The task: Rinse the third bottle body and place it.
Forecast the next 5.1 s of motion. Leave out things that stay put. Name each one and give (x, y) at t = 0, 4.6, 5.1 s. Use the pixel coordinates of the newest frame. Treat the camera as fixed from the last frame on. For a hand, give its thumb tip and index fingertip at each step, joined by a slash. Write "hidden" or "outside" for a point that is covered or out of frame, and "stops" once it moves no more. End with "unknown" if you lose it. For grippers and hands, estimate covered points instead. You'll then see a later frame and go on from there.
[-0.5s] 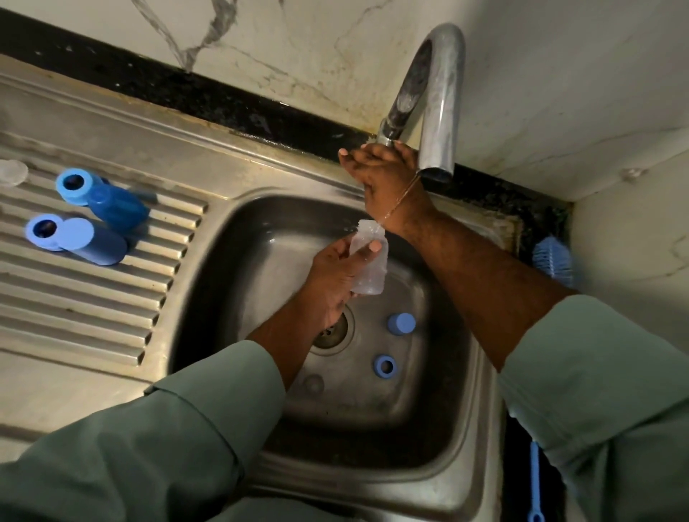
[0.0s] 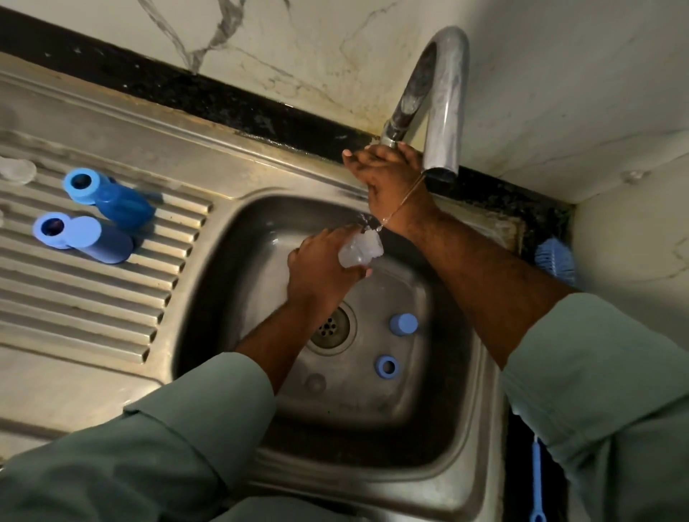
clear baby bottle body: (358, 249) (355, 263) (354, 244)
left hand: (370, 265)/(352, 220) (376, 254)/(361, 232) (368, 258)/(356, 234)

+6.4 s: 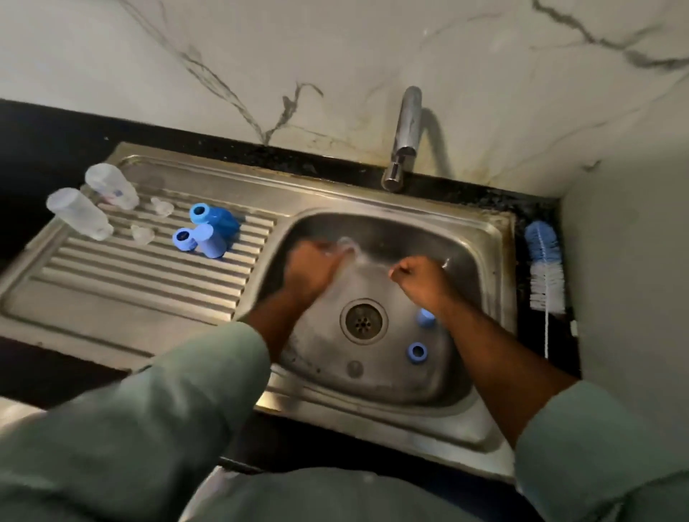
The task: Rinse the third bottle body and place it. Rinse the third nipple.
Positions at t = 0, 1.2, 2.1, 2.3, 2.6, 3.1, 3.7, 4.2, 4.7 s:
clear baby bottle body: (344, 252) (62, 250) (52, 258) stops
clear bottle nipple: (354, 369) (354, 369) (354, 369) (354, 369) (354, 369) (367, 308) (383, 233) (389, 238) (386, 239)
left hand: (363, 253)/(344, 264) (40, 259)/(40, 218) (92, 267)/(82, 229) (177, 291)/(181, 258) (319, 334)/(332, 312) (366, 355)/(365, 362) (376, 227)/(395, 235) (381, 229)/(392, 228) (377, 222)/(394, 235)
right hand: (389, 272)/(390, 280) (79, 241)/(80, 244) (119, 254)/(116, 258) (209, 277)/(207, 276) (355, 328)/(349, 325) (387, 343)/(388, 341) (393, 189)/(383, 166) (390, 195)/(371, 179) (388, 198)/(368, 178)

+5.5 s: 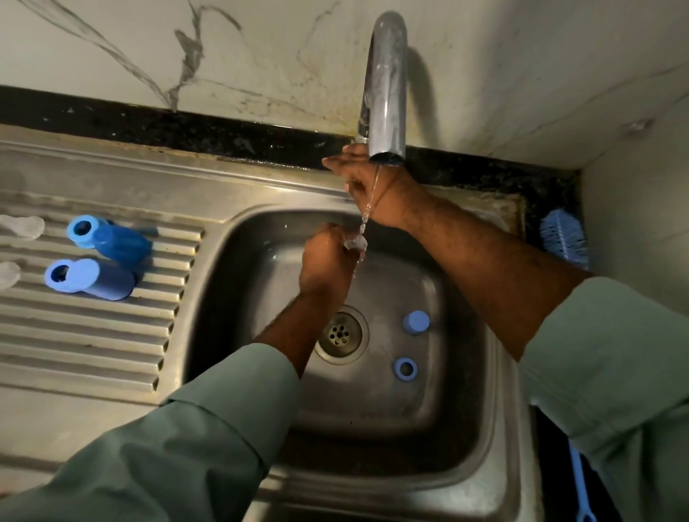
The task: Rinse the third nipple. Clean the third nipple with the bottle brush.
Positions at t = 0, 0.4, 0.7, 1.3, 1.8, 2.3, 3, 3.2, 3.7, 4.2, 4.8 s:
clear bottle nipple: (356, 243) (366, 238) (367, 232) (400, 342) (460, 369) (248, 285) (146, 279) (132, 249) (81, 243) (10, 218) (43, 228)
blue and white bottle brush: (566, 245) (566, 245) (566, 245) (566, 245) (666, 456) outside outside outside (195, 499) (162, 492) outside
chrome tap handle: hidden (340, 165) (360, 166) (363, 160) stops
left hand: (359, 240)/(356, 233) (367, 247)/(370, 234) (362, 242)/(366, 227) (404, 338)/(384, 337) (454, 352)/(448, 350) (251, 252)/(275, 271) (164, 252)/(196, 257) (135, 222)/(171, 235) (110, 215)/(148, 219) (84, 175)/(112, 192) (113, 192)/(148, 208)
right hand: (352, 184)/(330, 158) (337, 168)/(334, 162) (359, 162)/(355, 148) (491, 332)/(484, 336) (589, 439)/(583, 436) (519, 483)/(511, 480) (454, 453)/(454, 476) (448, 432)/(432, 387) (439, 401)/(438, 386) (420, 428)/(457, 444) (390, 454)/(395, 511)

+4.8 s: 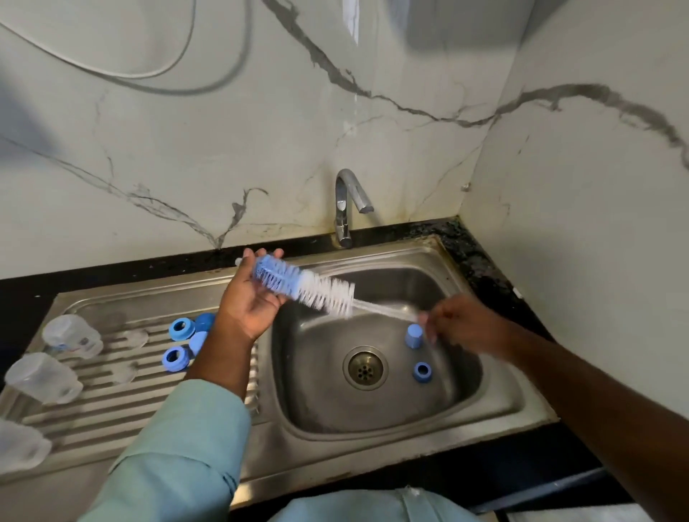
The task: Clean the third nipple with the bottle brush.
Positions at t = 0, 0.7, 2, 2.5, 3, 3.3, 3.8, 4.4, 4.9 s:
clear bottle nipple: (245, 263) (284, 246) (264, 261) (260, 265) (263, 266) (258, 264) (251, 262) (243, 259) hidden
blue and white bottle brush: (352, 302) (385, 279) (373, 279) (358, 293) (342, 311) (349, 300) (378, 316) (387, 321) (329, 301)
left hand: (258, 252)/(273, 256) (296, 233)/(304, 240) (291, 246)/(297, 248) (283, 249)/(291, 256) (272, 245)/(277, 257) (263, 274)/(267, 274) (286, 275)/(280, 285) (236, 245)/(235, 241) (260, 264)/(292, 258)
right hand: (418, 315)/(433, 341) (451, 279)/(469, 304) (441, 298)/(462, 313) (416, 317)/(438, 337) (412, 313)/(431, 341) (421, 301)/(437, 307) (446, 316)/(462, 325) (460, 326)/(473, 355) (397, 353)/(379, 338)

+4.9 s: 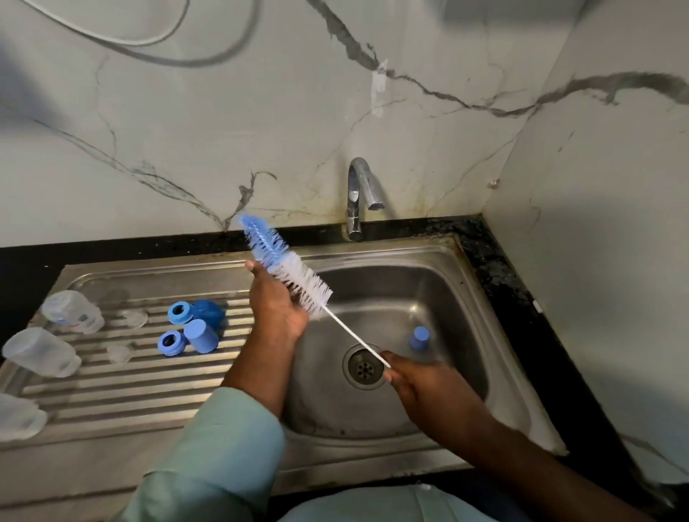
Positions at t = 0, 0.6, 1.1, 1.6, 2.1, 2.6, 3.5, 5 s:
left hand: (257, 257)/(293, 252) (295, 264)/(307, 263) (294, 268)/(307, 262) (295, 282)/(331, 282) (303, 277)/(314, 276) (286, 278)/(309, 274) (302, 290)/(305, 285) (317, 313)/(314, 285)
right hand: (393, 373)/(377, 349) (365, 372)/(369, 378) (378, 370)/(377, 369) (376, 363)/(378, 370) (380, 364)/(384, 377) (364, 376)/(387, 402) (378, 365)/(385, 380) (393, 360)/(385, 349)

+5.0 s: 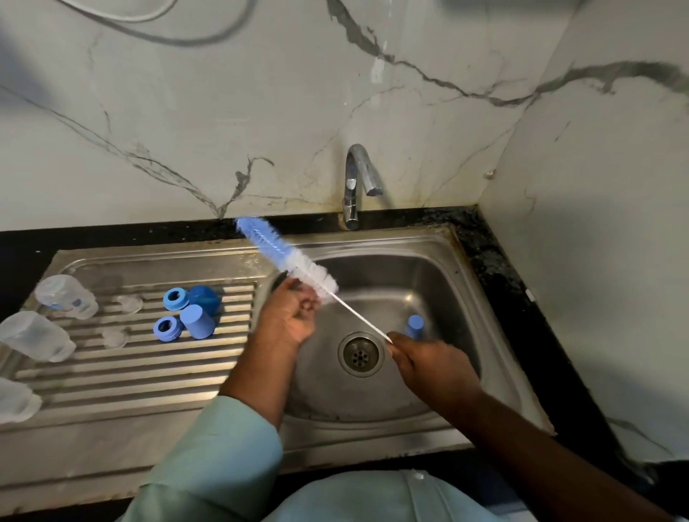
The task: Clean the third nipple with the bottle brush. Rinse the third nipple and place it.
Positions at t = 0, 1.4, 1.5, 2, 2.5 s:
clear bottle nipple: hidden (331, 288) (352, 298) (444, 299) (452, 303)
blue and white bottle brush: (331, 294) (370, 302) (381, 304) (455, 290) (490, 288)
left hand: (314, 298)/(311, 271) (333, 288)/(315, 276) (355, 297)/(339, 279) (440, 307)/(434, 287) (455, 305)/(454, 298)
right hand: (389, 343)/(381, 333) (414, 366)/(415, 357) (416, 371)/(415, 361) (493, 357)/(489, 358) (532, 344)/(532, 347)

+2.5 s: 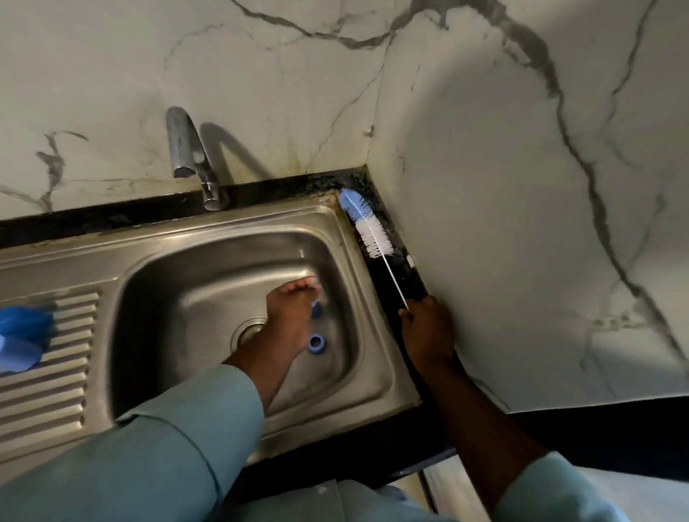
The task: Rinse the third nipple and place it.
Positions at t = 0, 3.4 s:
blue and white bottle brush: (383, 254) (383, 221)

